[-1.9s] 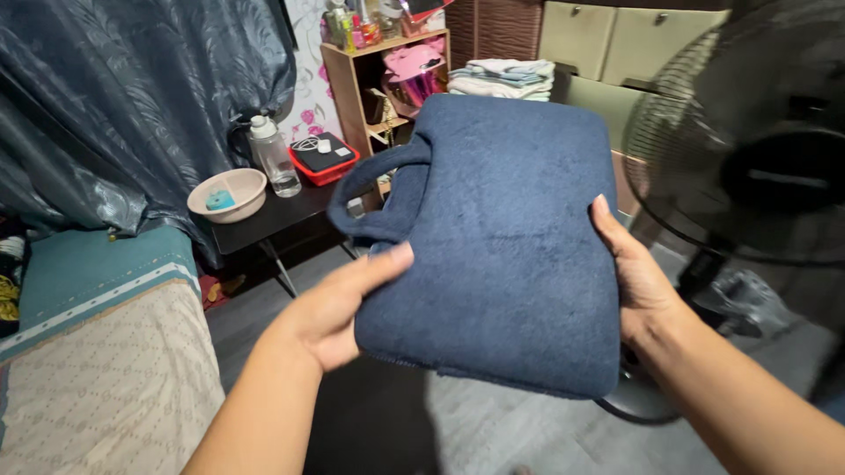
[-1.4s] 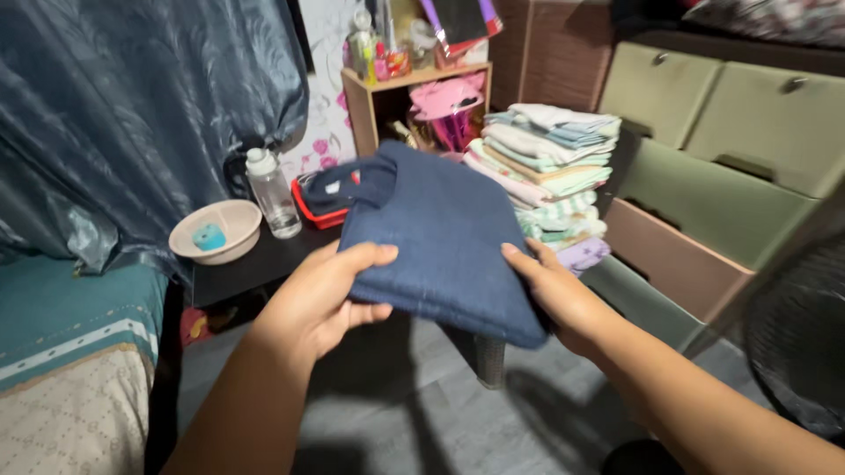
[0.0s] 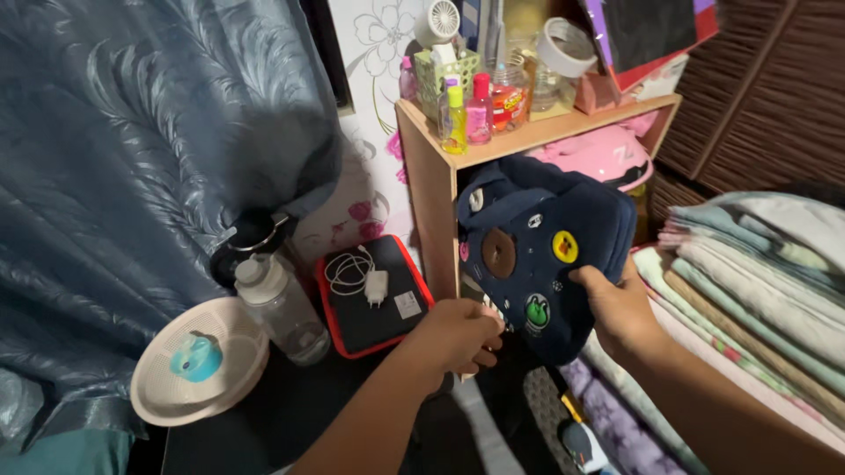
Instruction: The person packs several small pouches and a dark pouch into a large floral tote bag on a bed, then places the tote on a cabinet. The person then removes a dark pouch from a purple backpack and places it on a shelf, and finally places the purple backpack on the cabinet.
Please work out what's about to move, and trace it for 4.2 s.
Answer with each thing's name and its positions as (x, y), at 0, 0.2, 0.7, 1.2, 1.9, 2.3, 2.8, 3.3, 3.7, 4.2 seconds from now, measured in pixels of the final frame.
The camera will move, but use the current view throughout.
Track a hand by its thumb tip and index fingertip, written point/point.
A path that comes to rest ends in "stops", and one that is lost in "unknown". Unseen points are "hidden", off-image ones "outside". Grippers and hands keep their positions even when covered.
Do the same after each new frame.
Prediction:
navy blue pouch with patches: (544, 251) (529, 232) (509, 210) (496, 207) (503, 210) (516, 206) (510, 209) (510, 209) (510, 209) hidden
left hand: (495, 325)/(497, 328) (499, 268)/(498, 265) (485, 247)/(487, 255) (480, 246)/(482, 253) (484, 220)/(484, 226) (499, 215)/(497, 219) (535, 242)/(541, 246) (739, 437)/(750, 430) unknown
right hand: (575, 274)/(587, 245) (557, 249)/(566, 223) (509, 224)/(513, 213) (490, 224)/(498, 211) (498, 252)/(504, 246) (516, 246)/(523, 226) (537, 254)/(534, 251) (775, 447)/(759, 432) unknown

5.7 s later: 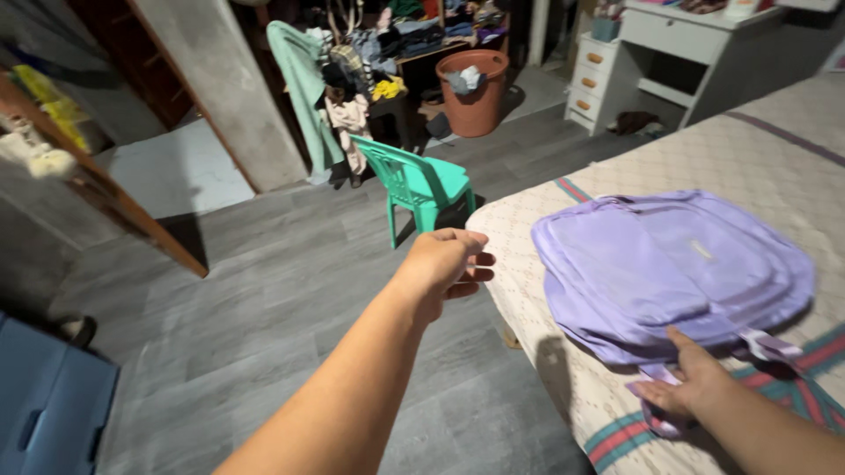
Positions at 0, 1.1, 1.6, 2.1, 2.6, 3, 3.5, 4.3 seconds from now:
purple backpack: (673, 274) (618, 226) (264, 311) outside hidden hidden hidden hidden
left hand: (480, 239)/(486, 242) (468, 225)/(472, 224) outside/(65, 426) unknown
right hand: (670, 328)/(668, 372) (616, 206)/(627, 183) (328, 271)/(250, 205) unknown

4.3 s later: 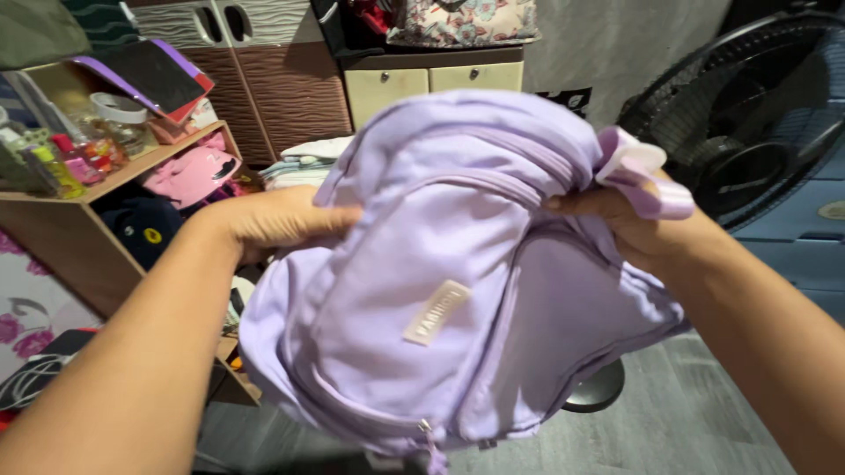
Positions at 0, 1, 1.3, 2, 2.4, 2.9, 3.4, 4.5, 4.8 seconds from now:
purple backpack: (456, 270) (380, 221) (376, 188) (408, 52) (406, 31) outside outside outside outside
left hand: (368, 218)/(386, 200) (341, 53)/(339, 35) (335, 4)/outside (300, 66)/(342, 100) (297, 17)/(313, 30) outside outside outside unknown
right hand: (550, 204)/(533, 169) (459, 210)/(546, 148) (450, 150)/(442, 166) outside outside outside outside outside outside

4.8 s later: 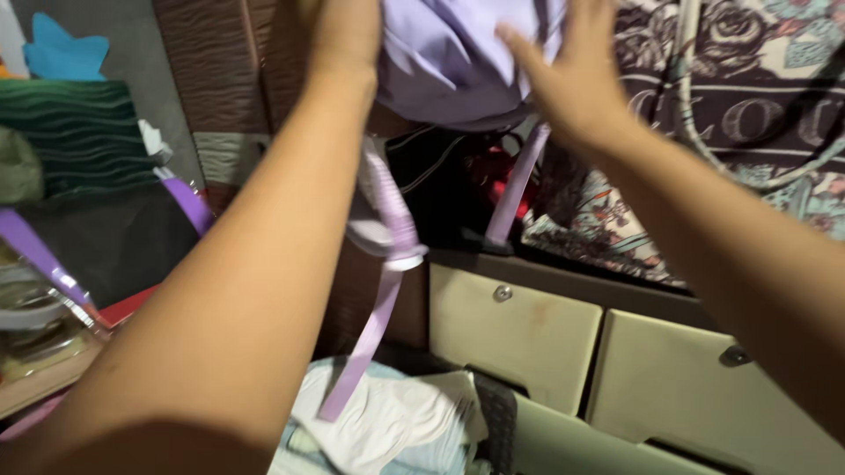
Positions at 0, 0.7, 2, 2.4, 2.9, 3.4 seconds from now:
purple backpack: (462, 53) (483, 51) (495, 32) (496, 64) (515, 99) (502, 129)
right hand: (521, 33)/outside (505, 74)/(557, 34) (497, 118)/(529, 31) (487, 143)/(540, 52) (491, 179)/(539, 106) (481, 197)/(522, 132)

